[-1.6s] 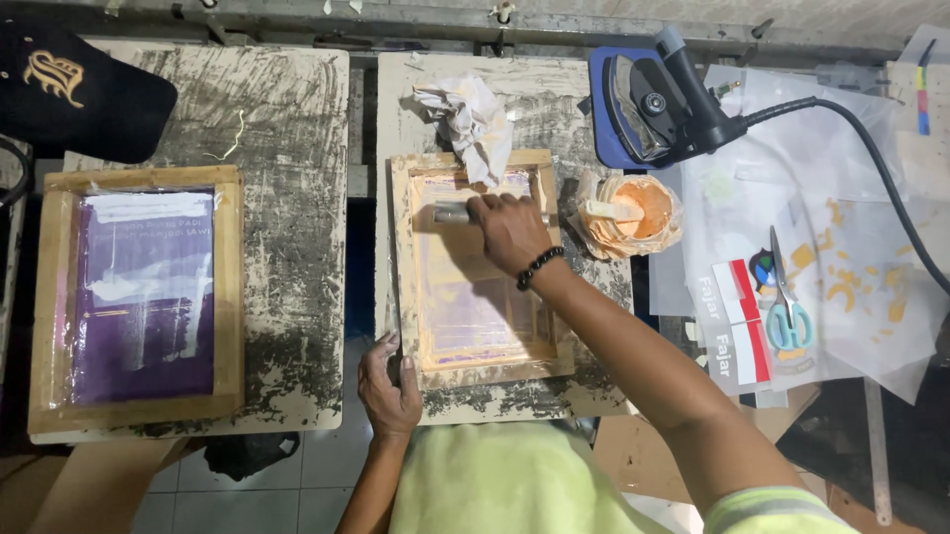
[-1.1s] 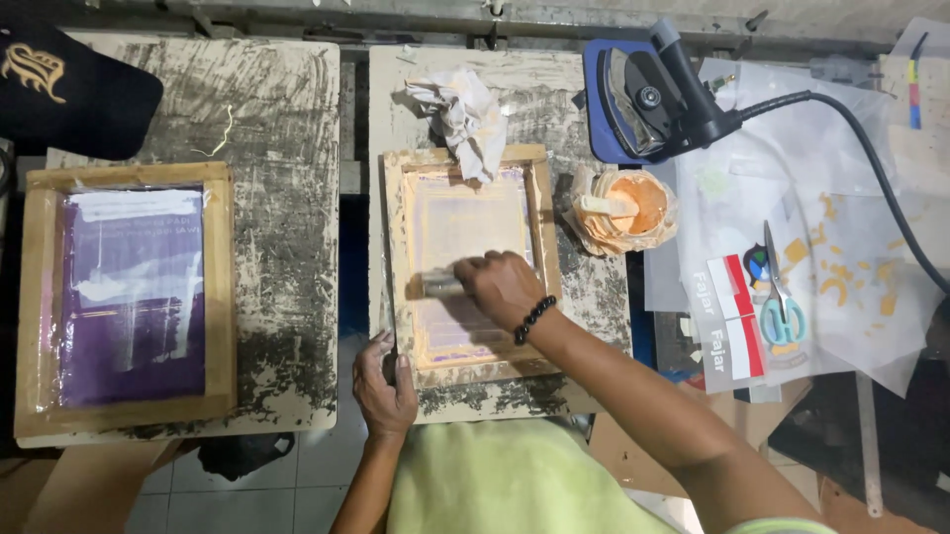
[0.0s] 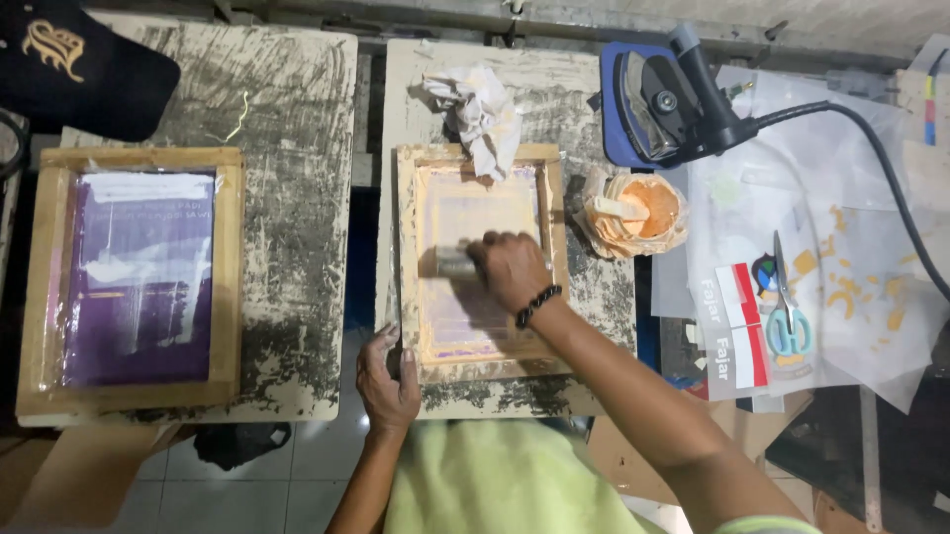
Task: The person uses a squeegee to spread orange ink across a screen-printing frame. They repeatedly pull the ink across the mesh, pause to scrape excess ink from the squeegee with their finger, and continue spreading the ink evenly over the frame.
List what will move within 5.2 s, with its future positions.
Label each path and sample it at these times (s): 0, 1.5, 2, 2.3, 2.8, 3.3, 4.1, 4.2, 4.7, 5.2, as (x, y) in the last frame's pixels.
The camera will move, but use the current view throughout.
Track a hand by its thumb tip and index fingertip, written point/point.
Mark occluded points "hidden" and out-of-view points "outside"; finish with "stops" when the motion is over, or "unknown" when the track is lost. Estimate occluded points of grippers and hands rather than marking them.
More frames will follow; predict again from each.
ink-stained squeegee: (487, 261) (496, 238) (497, 227) (484, 217) (513, 267) (530, 283) (536, 281) (542, 279) (558, 249) (547, 267)
wooden screen frame with orange ink: (482, 261) (482, 261) (482, 261) (482, 261) (482, 261) (482, 261) (488, 266) (489, 266) (502, 255) (492, 263)
left hand: (405, 349)/(396, 336) (408, 353)/(396, 340) (408, 350)/(397, 339) (408, 350)/(396, 339) (407, 351)/(396, 337) (408, 351)/(395, 338) (401, 347)/(389, 350) (402, 345)/(388, 348) (383, 292)/(367, 292) (391, 321)/(379, 321)
right hand: (480, 268)/(482, 270) (480, 242)/(476, 235) (487, 235)/(487, 233) (479, 228)/(483, 227) (494, 284)/(509, 256) (528, 269)/(563, 258) (563, 301)/(565, 303) (566, 297)/(568, 299) (578, 258)/(591, 281) (565, 284)/(575, 297)

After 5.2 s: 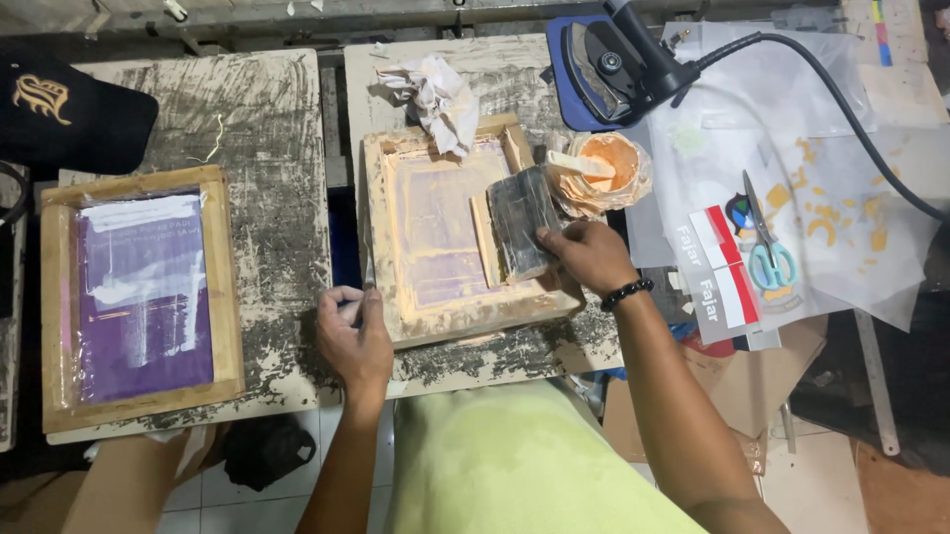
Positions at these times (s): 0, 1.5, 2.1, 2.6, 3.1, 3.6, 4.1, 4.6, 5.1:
ink-stained squeegee: (517, 225) (464, 201) (460, 181) (469, 249) (464, 236) (457, 189) (461, 209) (466, 205) (464, 254)
left hand: (374, 294)/(364, 297) (381, 322)/(377, 316) (385, 322)/(378, 316) stops
right hand: (533, 237)/(549, 252) (470, 207)/(456, 195) (468, 189)/(459, 184) (475, 259)/(470, 257) (470, 241)/(454, 236) (469, 199)/(462, 198) (460, 215)/(448, 209) (468, 223)/(464, 215) (468, 266)/(459, 265)

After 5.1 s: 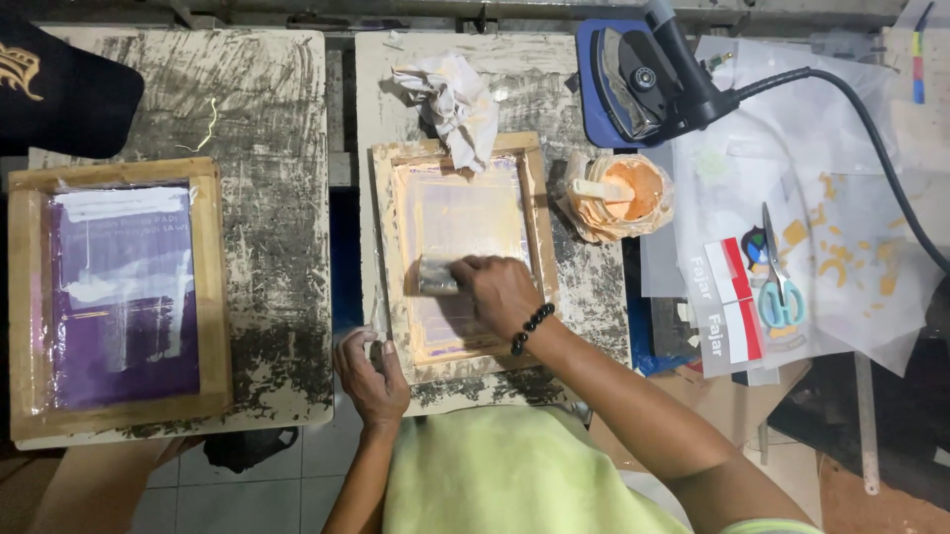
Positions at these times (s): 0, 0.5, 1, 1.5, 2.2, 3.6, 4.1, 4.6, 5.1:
ink-stained squeegee: (469, 277) (486, 254) (490, 250) (484, 230) (478, 253) (483, 300) (479, 264) (466, 202) (495, 212)
right hand: (472, 290)/(463, 288) (494, 272)/(483, 248) (501, 270)/(491, 242) (492, 249)/(485, 221) (483, 263)/(471, 258) (472, 311)/(460, 286) (470, 275)/(458, 245) (456, 213)/(445, 179) (490, 231)/(497, 206)

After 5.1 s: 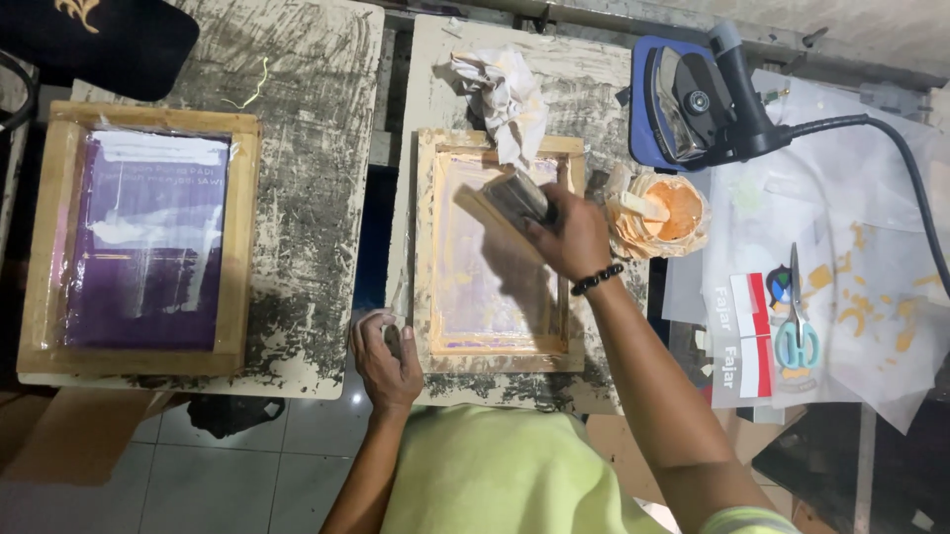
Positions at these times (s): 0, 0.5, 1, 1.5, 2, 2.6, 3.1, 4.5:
ink-stained squeegee: (531, 211) (538, 262) (546, 270) (547, 275) (554, 277) (561, 278) (596, 298) (592, 296)
left hand: (400, 327)/(395, 321) (457, 361)/(443, 307) (448, 354)/(524, 313) (444, 346)/(522, 305) (438, 300)/(514, 275) (450, 247)/(506, 219) (502, 288)/(524, 222) (470, 301)/(504, 256)
right hand: (524, 229)/(534, 205) (545, 245)/(548, 249) (553, 253)/(552, 260) (555, 260)/(554, 264) (560, 260)/(561, 265) (570, 264)/(567, 260) (603, 282)/(598, 271) (579, 310)/(609, 287)

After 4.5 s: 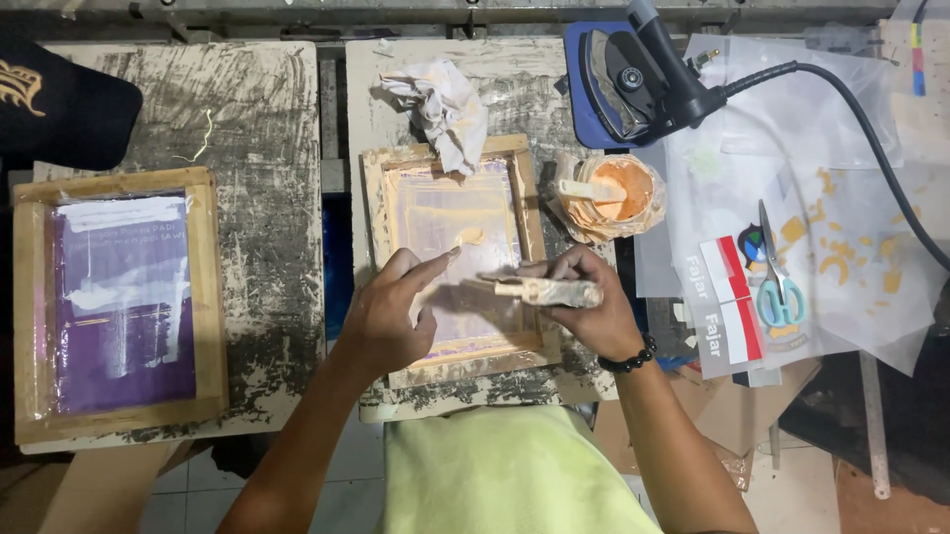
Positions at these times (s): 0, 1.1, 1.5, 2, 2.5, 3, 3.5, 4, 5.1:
ink-stained squeegee: (540, 291) (511, 300) (514, 299) (521, 300) (523, 306) (559, 292) (576, 295) (573, 289) (555, 280)
left hand: (423, 314)/(450, 264) (405, 364)/(472, 334) (412, 363)/(473, 331) (406, 351)/(476, 313) (404, 325)/(466, 293) (431, 329)/(443, 268) (454, 305)/(444, 236) (428, 292)/(433, 288) (501, 343)/(541, 247)
right hand: (530, 307)/(555, 279) (511, 313)/(528, 300) (513, 314)/(531, 296) (520, 313)/(540, 300) (517, 322)/(538, 307) (556, 308)/(582, 293) (567, 313)/(601, 297) (566, 306)/(601, 285) (558, 292)/(589, 275)

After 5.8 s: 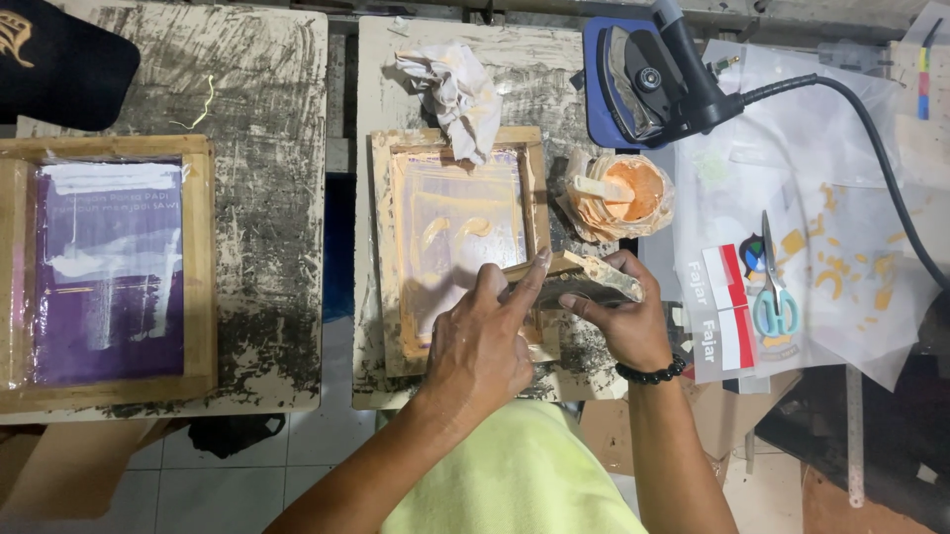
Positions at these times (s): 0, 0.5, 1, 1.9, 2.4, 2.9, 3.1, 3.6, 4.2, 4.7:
ink-stained squeegee: (572, 279) (571, 277) (575, 270) (622, 273) (622, 271) (617, 279) (612, 278) (601, 274) stops
left hand: (501, 339)/(541, 256) (488, 328)/(518, 259) (484, 331)/(502, 267) (477, 311)/(496, 267) (479, 283)/(485, 258) (464, 290)/(460, 293) (453, 309)/(470, 252) (482, 335)/(501, 277) (489, 344)/(504, 282) (501, 342)/(518, 280)
right hand: (566, 295)/(599, 278) (566, 293)/(598, 277) (562, 284)/(594, 269) (605, 291)/(645, 273) (608, 290)/(653, 271) (625, 294)/(644, 262) (622, 292)/(637, 264) (601, 291)/(628, 258) (592, 296)/(627, 268) (592, 298)/(628, 276)

